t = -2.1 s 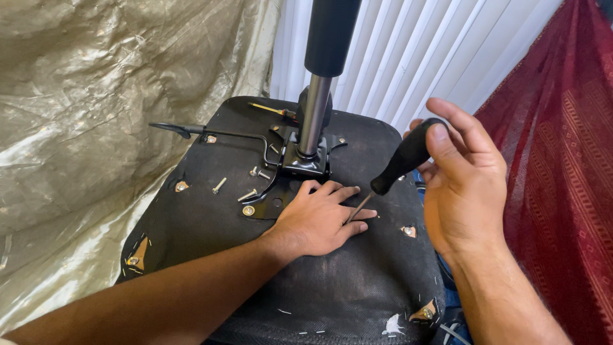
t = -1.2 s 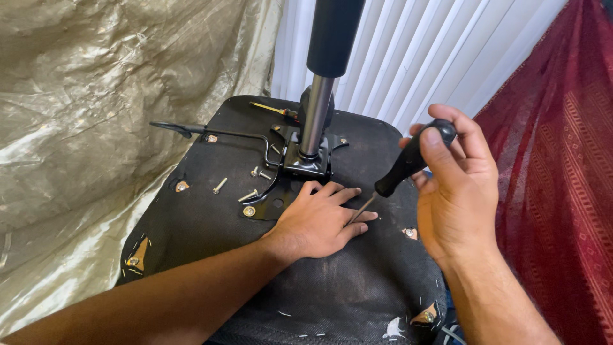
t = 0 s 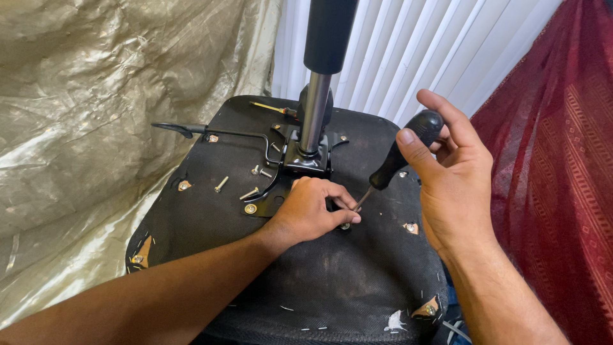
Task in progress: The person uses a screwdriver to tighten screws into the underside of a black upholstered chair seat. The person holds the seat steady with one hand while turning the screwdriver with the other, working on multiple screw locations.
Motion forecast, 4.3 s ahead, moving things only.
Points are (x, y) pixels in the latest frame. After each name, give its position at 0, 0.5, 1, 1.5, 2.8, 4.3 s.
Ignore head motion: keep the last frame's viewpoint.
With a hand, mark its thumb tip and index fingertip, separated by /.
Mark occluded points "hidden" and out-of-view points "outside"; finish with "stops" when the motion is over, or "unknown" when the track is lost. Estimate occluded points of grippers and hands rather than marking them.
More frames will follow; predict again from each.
right hand: (400, 140)/(417, 98) (422, 129)/(417, 103) (408, 134)/(413, 105) (423, 126)/(405, 108) (405, 128)/(408, 96) (402, 132)/(406, 101)

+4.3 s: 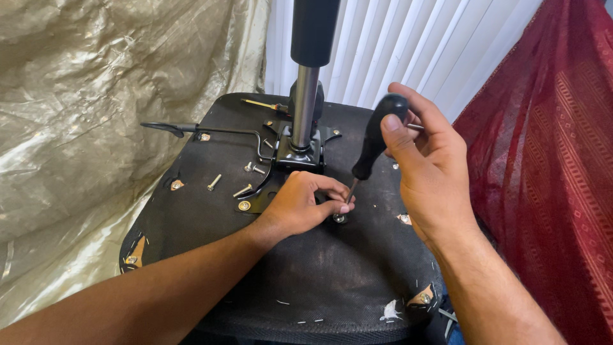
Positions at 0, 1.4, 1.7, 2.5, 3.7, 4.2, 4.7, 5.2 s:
right hand: (386, 123)/(390, 92) (370, 133)/(375, 107) (390, 121)/(393, 90) (407, 117)/(398, 91) (376, 130)/(376, 106) (404, 118)/(391, 97) (354, 147)/(361, 115) (360, 143)/(373, 103)

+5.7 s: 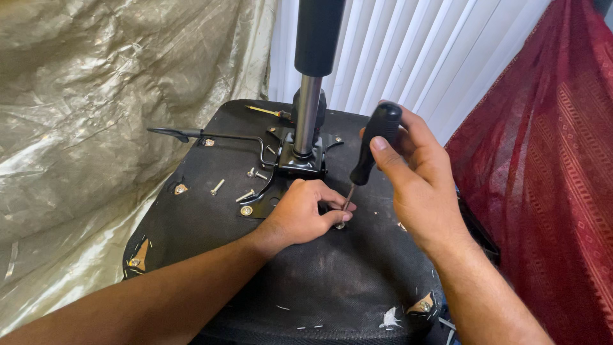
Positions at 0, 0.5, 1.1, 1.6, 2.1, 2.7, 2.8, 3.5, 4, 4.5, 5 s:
right hand: (377, 143)/(380, 108) (366, 147)/(375, 116) (370, 146)/(377, 114) (381, 140)/(393, 100) (383, 138)/(370, 124) (380, 141)/(381, 110) (385, 137)/(376, 116) (386, 138)/(377, 118) (368, 148)/(373, 124) (385, 138)/(373, 122) (375, 142)/(388, 110)

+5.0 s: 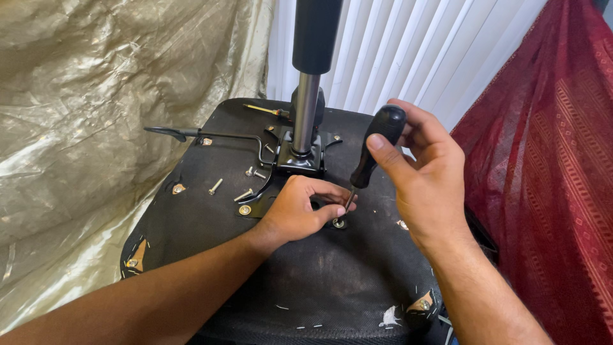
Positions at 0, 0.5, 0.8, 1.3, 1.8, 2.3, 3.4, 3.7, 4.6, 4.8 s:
right hand: (373, 140)/(386, 108) (375, 138)/(373, 117) (371, 140)/(376, 117) (378, 136)/(376, 120) (379, 132)/(383, 108) (373, 133)/(385, 104) (374, 139)/(385, 105) (392, 135)/(392, 103) (389, 136)/(386, 103) (370, 141)/(380, 106)

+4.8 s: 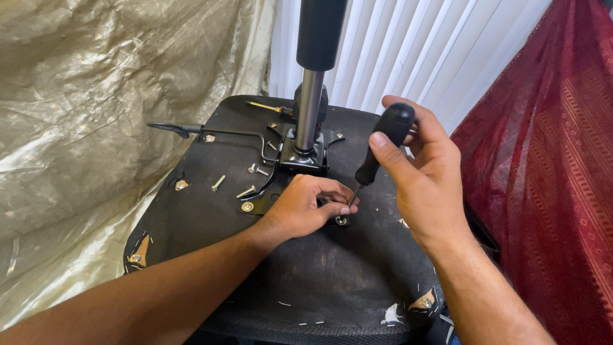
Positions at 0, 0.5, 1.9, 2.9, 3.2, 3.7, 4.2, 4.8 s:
right hand: (373, 138)/(383, 103) (396, 134)/(391, 97) (380, 138)/(383, 109) (372, 140)/(375, 113) (377, 140)/(383, 109) (389, 135)/(384, 108) (372, 141)/(382, 104) (372, 143)/(374, 114)

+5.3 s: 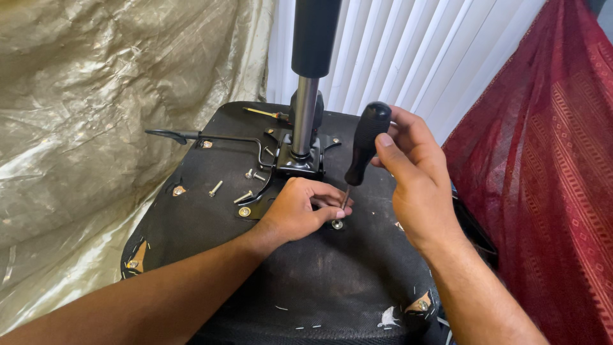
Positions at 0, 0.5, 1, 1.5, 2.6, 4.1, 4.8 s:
black-handled screwdriver: (361, 160) (366, 164) (364, 164) (361, 162) (361, 159) (377, 162) (387, 160)
left hand: (341, 212)/(349, 201) (340, 215)/(351, 202) (341, 215)/(348, 207) (338, 215)/(350, 206) (341, 213)/(349, 209) (345, 221)/(349, 207) (332, 227)/(342, 217)
right hand: (383, 138)/(379, 112) (375, 140)/(381, 106) (372, 144)/(372, 116) (385, 141)/(377, 112) (371, 142)/(374, 113) (384, 140)/(393, 112) (399, 138)/(426, 100)

